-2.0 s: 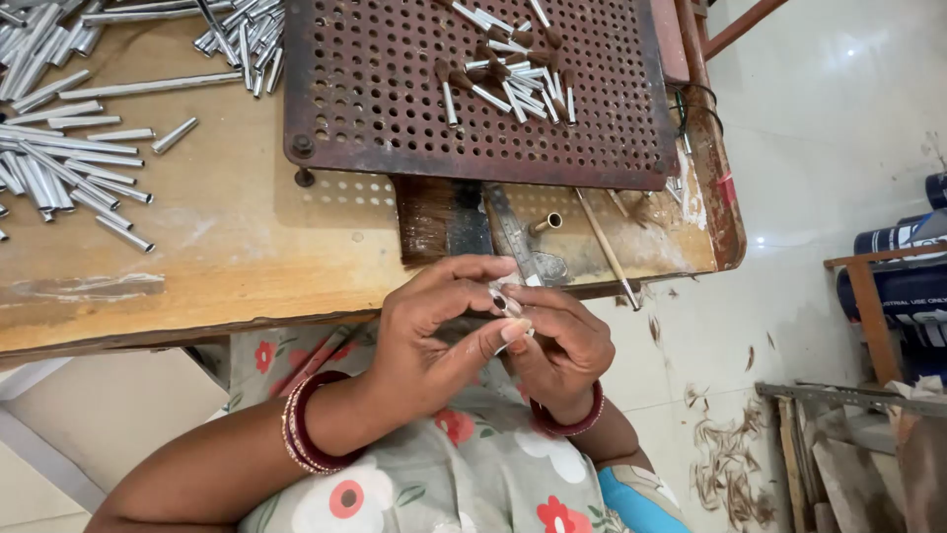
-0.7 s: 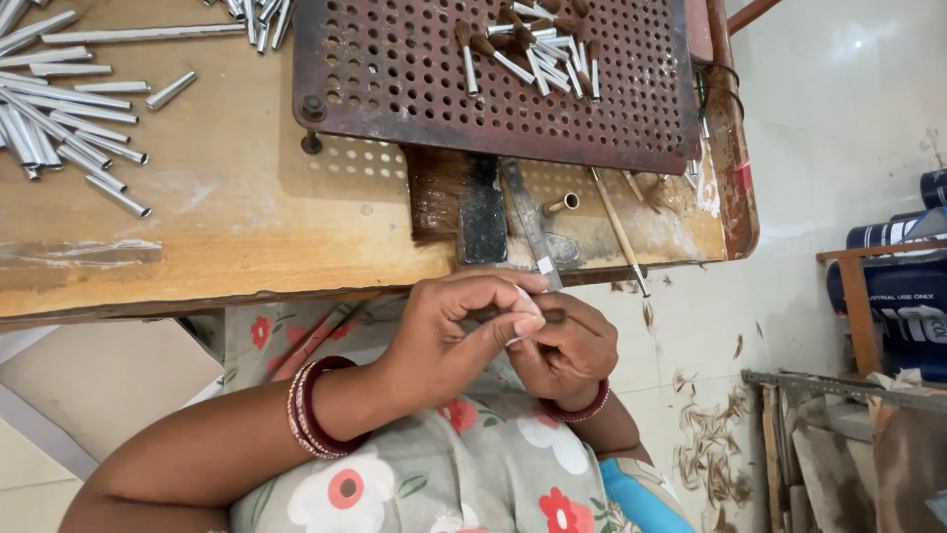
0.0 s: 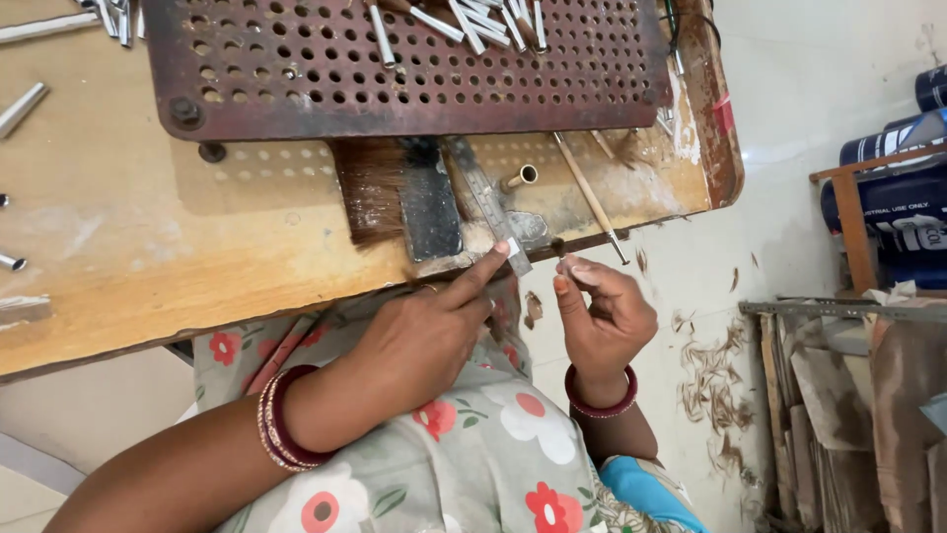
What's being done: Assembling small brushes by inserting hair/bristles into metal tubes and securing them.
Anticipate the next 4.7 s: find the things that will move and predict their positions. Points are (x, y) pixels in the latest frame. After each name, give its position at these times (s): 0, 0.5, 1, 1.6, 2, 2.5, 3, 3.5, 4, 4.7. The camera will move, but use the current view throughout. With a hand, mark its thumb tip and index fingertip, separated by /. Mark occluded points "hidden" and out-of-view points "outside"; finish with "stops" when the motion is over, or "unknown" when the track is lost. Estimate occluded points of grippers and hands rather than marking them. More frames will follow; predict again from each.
silver metal brush tube: (565, 269) (541, 283) (551, 164) hidden hidden hidden hidden hidden hidden hidden
small tuft of brown bristles: hidden hidden hidden hidden (378, 240) (371, 220) (430, 258) (459, 272) (489, 263) (546, 180)
left hand: (473, 334)/(482, 313) (474, 326)/(491, 312) (422, 269)/(422, 244) (431, 269)/(375, 143) (328, 236)/(282, 178) (366, 247)/(353, 218) (400, 268)/(375, 251) (440, 277)/(426, 285) (486, 282)/(474, 286) (511, 207)/(545, 119)
right hand: (562, 279)/(585, 274) (546, 294)/(551, 286) (563, 174)/(581, 158) (439, 241)/(446, 211) (388, 245)/(389, 230) (387, 220)/(398, 208) (448, 263)/(471, 237) (476, 269)/(485, 261) (491, 280)/(505, 260) (548, 178)/(544, 182)

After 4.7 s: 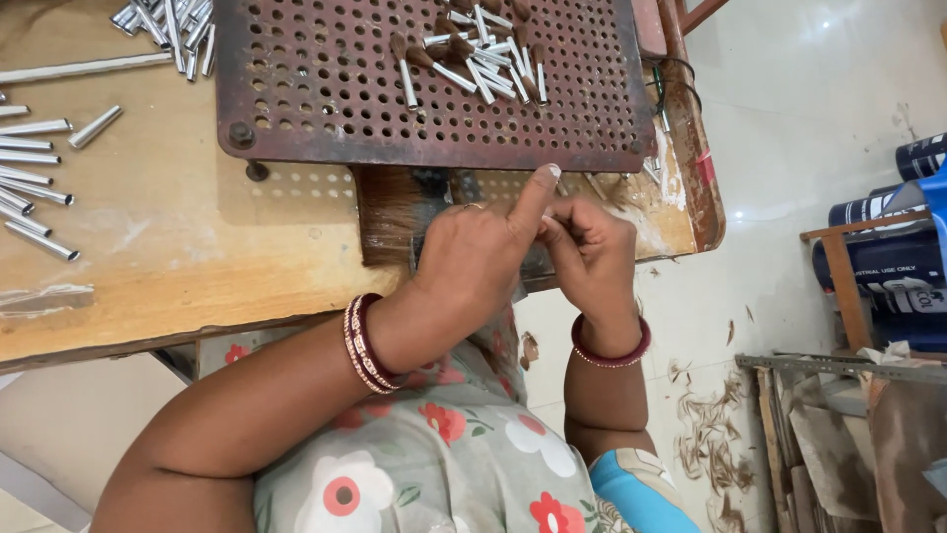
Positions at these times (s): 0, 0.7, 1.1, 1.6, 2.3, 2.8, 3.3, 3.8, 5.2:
small tuft of brown bristles: (542, 218) (532, 214) (534, 214) (536, 209) (547, 234) (504, 263) (501, 285) (523, 269) (494, 292)
left hand: (510, 241)/(541, 166) (441, 231)/(423, 215) (389, 227)/(359, 216) (381, 229)/(356, 217) (456, 257)/(440, 222) (494, 274)/(487, 293) (411, 278)/(382, 288) (107, 116)/(99, 82) (458, 298)/(458, 276)
right hand: (543, 216)/(540, 220) (508, 231)/(532, 219) (503, 226)/(531, 219) (502, 226)/(530, 227) (583, 233)/(571, 228) (532, 308)/(529, 258) (526, 293)/(531, 274) (545, 274)/(549, 255) (494, 304)/(505, 286)

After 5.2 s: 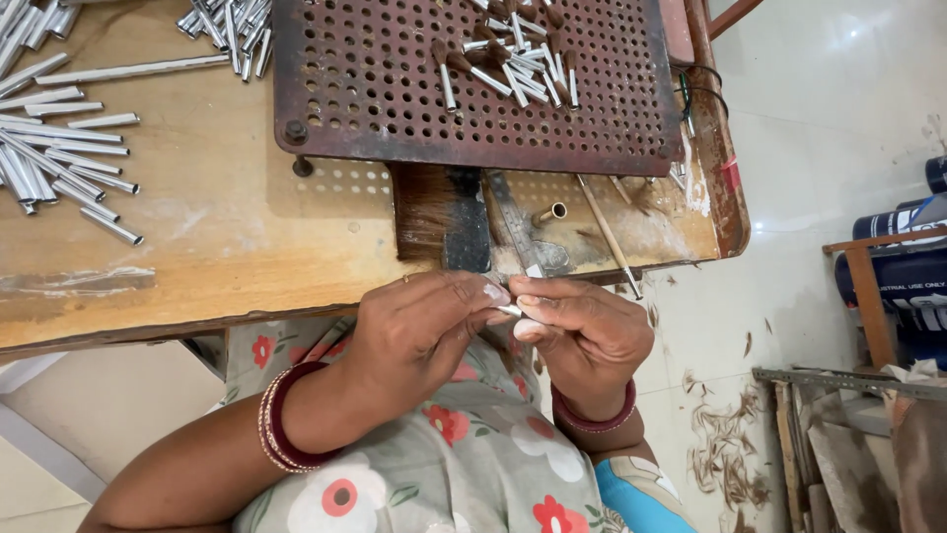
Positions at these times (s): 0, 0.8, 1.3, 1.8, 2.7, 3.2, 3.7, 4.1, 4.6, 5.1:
silver metal brush tube: (503, 308) (500, 308) (483, 290) (443, 245) (484, 293) (513, 328) (501, 334) (509, 324) (560, 323) (553, 325)
thin wooden stick with metal tip: (608, 235) (608, 235) (608, 235) (569, 321) (606, 249) (610, 255) stops
small tuft of brown bristles: (519, 308) (524, 308) (498, 295) (487, 288) (465, 274) (479, 282) (492, 290) (502, 296) (556, 295) (545, 307)
left hand: (484, 312)/(486, 291) (492, 316)/(487, 297) (487, 313)/(489, 300) (440, 255)/(446, 251) (481, 293)/(463, 311) (489, 319)/(486, 302) (473, 305)/(474, 313) (508, 337)/(500, 321) (521, 352)/(516, 322) (507, 376)/(508, 343)
right hand: (519, 320)/(530, 303) (530, 394)/(562, 286) (518, 318)/(522, 286) (585, 317)/(597, 309) (610, 251)/(611, 230) (510, 337)/(517, 311) (500, 348)/(514, 330) (505, 335)/(521, 327) (551, 343)/(568, 324) (567, 339)/(565, 323)

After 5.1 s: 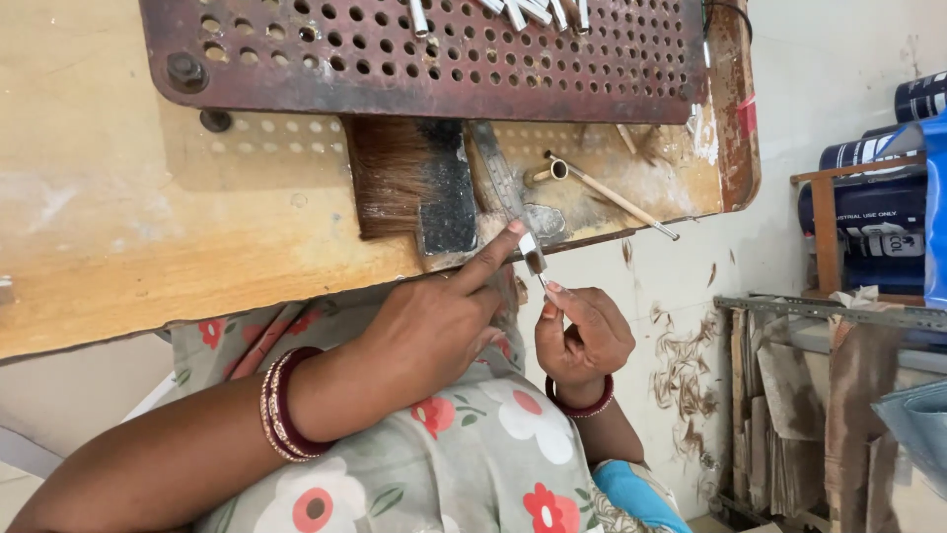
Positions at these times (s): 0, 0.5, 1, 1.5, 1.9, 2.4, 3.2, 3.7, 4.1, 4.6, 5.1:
silver metal brush tube: (543, 283) (598, 156) hidden hidden hidden hidden hidden hidden hidden hidden hidden
small tuft of brown bristles: (534, 262) (573, 147) hidden hidden hidden hidden hidden hidden hidden hidden hidden
small tuft of brown bristles: hidden hidden hidden (379, 220) (379, 206) (458, 247) (579, 178) (563, 174) (558, 172) (553, 169) (556, 163)
left hand: (491, 341)/(492, 305) (458, 280)/(447, 267) (399, 263)/(386, 155) (336, 214)/(303, 163) (372, 237)/(361, 203) (398, 265)/(369, 232) (520, 215)/(499, 136) (523, 198)/(577, 101) (506, 192)/(553, 101) (350, 175)/(318, 176) (334, 164)/(311, 174)
right hand: (558, 297)/(556, 282) (617, 175)/(616, 156) (455, 232)/(464, 210) (387, 218)/(391, 204) (397, 207)/(411, 185) (477, 262)/(499, 237) (609, 179)/(601, 171) (564, 170)/(561, 170) (511, 246)/(569, 142) (521, 183)/(547, 173) (519, 176)/(546, 169)

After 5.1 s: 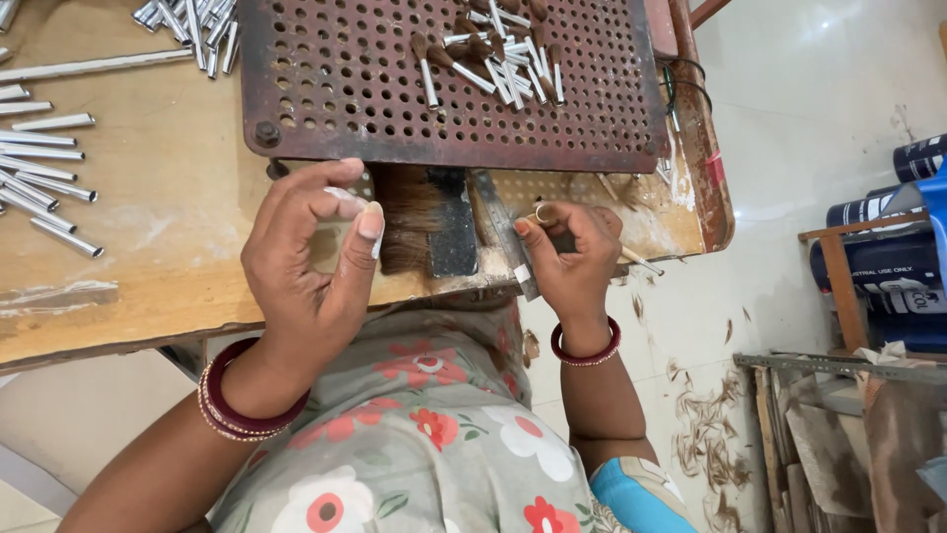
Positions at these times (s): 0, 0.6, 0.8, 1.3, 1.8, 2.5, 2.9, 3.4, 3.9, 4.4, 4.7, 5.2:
silver metal brush tube: hidden hidden hidden hidden hidden hidden (369, 181) (505, 312) (502, 299) (497, 309) (488, 301) (492, 309)
small tuft of brown bristles: (547, 213) (544, 207) (553, 211) (535, 274) (509, 295) (548, 271) (538, 282) (528, 286) (527, 296) (521, 310) (525, 301) (516, 309)
left hand: (373, 212)/(355, 220) (378, 214)/(358, 218) (389, 223)/(367, 215) (520, 276)/(507, 283) (495, 291)/(488, 298) outside (320, 209)/(355, 164) (489, 325)/(491, 310) (471, 305)/(477, 282) (469, 316)/(479, 296) (465, 310)/(471, 289) (484, 323)/(477, 303)
right hand: (517, 223)/(540, 218) (540, 200)/(553, 200) (570, 200)/(574, 204) (565, 285)/(555, 276) (517, 294)/(526, 282) (572, 280)/(576, 261) (561, 291)/(563, 275) (553, 292)/(547, 273) (543, 302)/(537, 291) (503, 316)/(523, 300) (537, 310)/(553, 287) (511, 388)/(524, 278)

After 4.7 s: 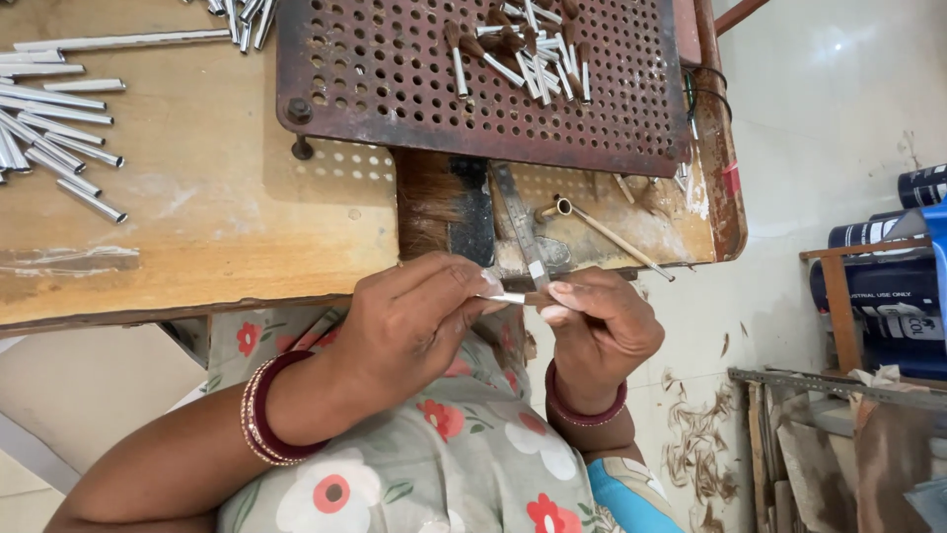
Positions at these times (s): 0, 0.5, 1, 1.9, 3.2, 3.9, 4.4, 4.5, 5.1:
silver metal brush tube: (502, 296) (505, 305) (527, 273) (435, 231) (500, 319) (493, 326) (517, 323) (549, 321) (555, 323)
thin wooden stick with metal tip: (616, 240) (616, 240) (616, 240) (536, 303) (613, 237) stops
small tuft of brown bristles: (537, 299) (530, 306) hidden hidden hidden hidden (506, 302) (548, 297) (550, 303)
left hand: (477, 305)/(486, 284) (497, 318)/(491, 298) (368, 208)/(373, 190) (431, 238)/(436, 229) (485, 311)/(483, 293) (469, 291)/(470, 300) (503, 339)/(506, 324) (513, 352)/(508, 305) (478, 354)/(490, 334)
right hand: (547, 310)/(564, 288) (520, 384)/(540, 276) (545, 291)/(549, 272) (532, 301)/(549, 294) (504, 339)/(504, 307) (497, 350)/(502, 326) (517, 343)/(537, 331) (537, 341)/(561, 322) (568, 335)/(566, 321)

